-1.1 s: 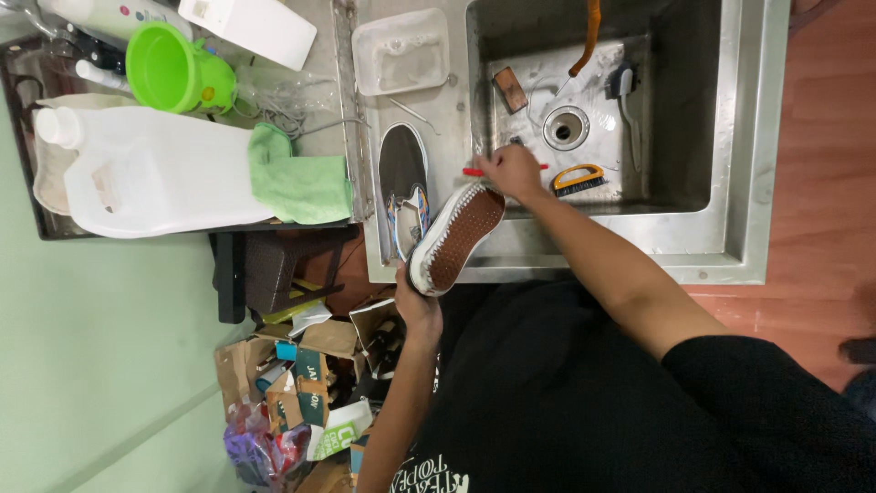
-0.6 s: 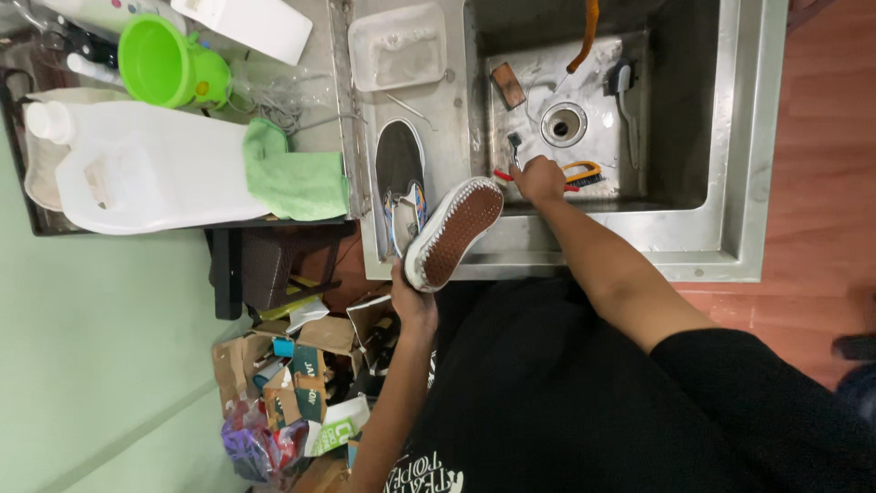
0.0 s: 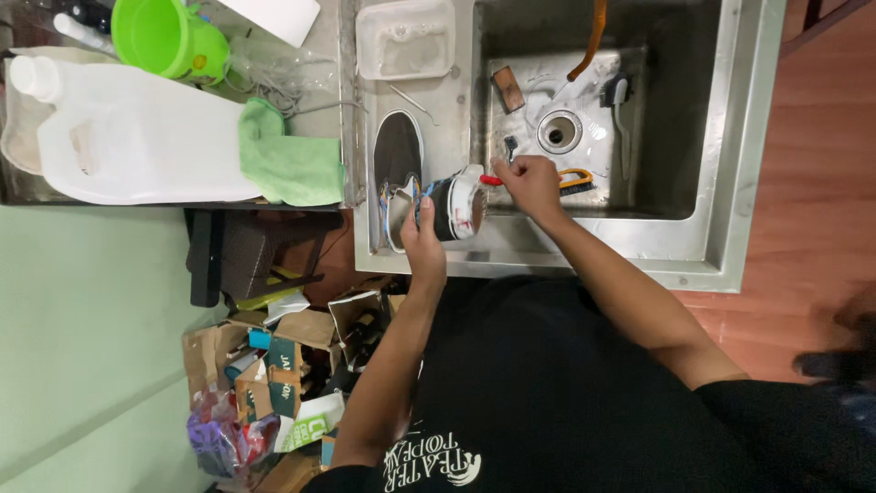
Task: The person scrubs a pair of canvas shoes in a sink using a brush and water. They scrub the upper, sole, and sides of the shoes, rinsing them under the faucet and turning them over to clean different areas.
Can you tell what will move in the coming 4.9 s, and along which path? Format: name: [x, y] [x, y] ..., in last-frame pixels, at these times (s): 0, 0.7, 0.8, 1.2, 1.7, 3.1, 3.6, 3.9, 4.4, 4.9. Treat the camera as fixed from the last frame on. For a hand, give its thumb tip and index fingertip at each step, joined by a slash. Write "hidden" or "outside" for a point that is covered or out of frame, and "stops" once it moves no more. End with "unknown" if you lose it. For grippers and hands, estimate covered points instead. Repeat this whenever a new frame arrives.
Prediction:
black canvas slip-on shoe: [453, 207] [507, 201] [511, 199] [509, 199] [488, 210] [458, 215] [449, 224] [442, 227] [441, 228] [444, 235]
red toothbrush: [526, 182] [563, 148] [563, 136] [555, 130] [554, 135] [522, 172] [485, 194] [465, 205] [504, 170] [506, 182]
left hand: [424, 200]/[433, 195] [493, 175]/[506, 184] [493, 173]/[510, 183] [495, 168]/[489, 169] [469, 188]/[480, 188] [425, 200]/[442, 209] [407, 214]/[423, 226] [400, 217]/[416, 226] [386, 237]/[400, 241] [389, 256]/[396, 257]
right hand: [496, 164]/[514, 185] [510, 177]/[548, 173] [517, 156]/[553, 152] [508, 154]/[541, 154] [509, 141]/[541, 150] [493, 160]/[516, 180] [461, 180]/[477, 196] [439, 195]/[463, 208] [474, 158]/[492, 174] [482, 165]/[493, 181]

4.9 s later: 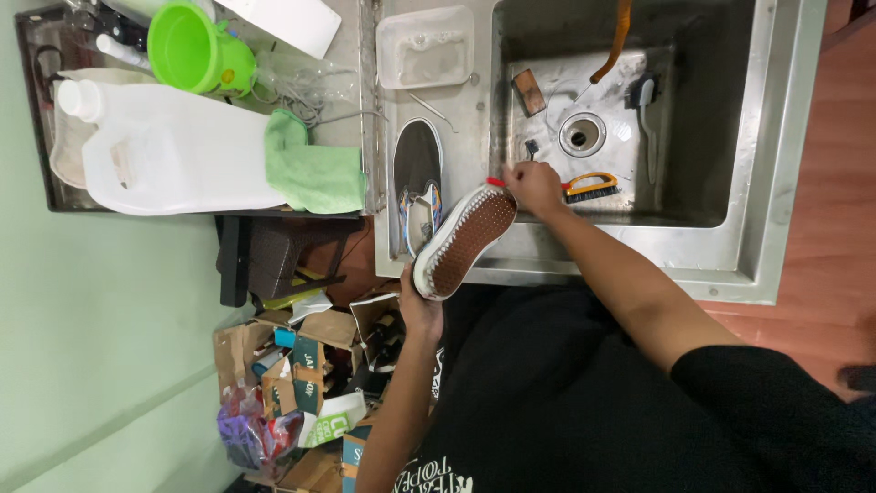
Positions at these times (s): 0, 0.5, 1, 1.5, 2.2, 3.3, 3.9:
red toothbrush: [526, 186] [531, 183] [555, 167] [540, 170] [543, 162] [543, 178] [542, 171]
left hand: [408, 261]/[414, 262] [404, 247]/[418, 249] [422, 248]/[426, 254] [437, 253]/[436, 260] [421, 260]/[419, 273] [418, 259]/[421, 271] [414, 251]/[425, 254]
right hand: [501, 169]/[513, 185] [517, 165]/[525, 181] [525, 160]/[541, 173] [508, 173]/[526, 182] [513, 166]/[530, 170] [517, 164]/[531, 179] [518, 158]/[531, 173]

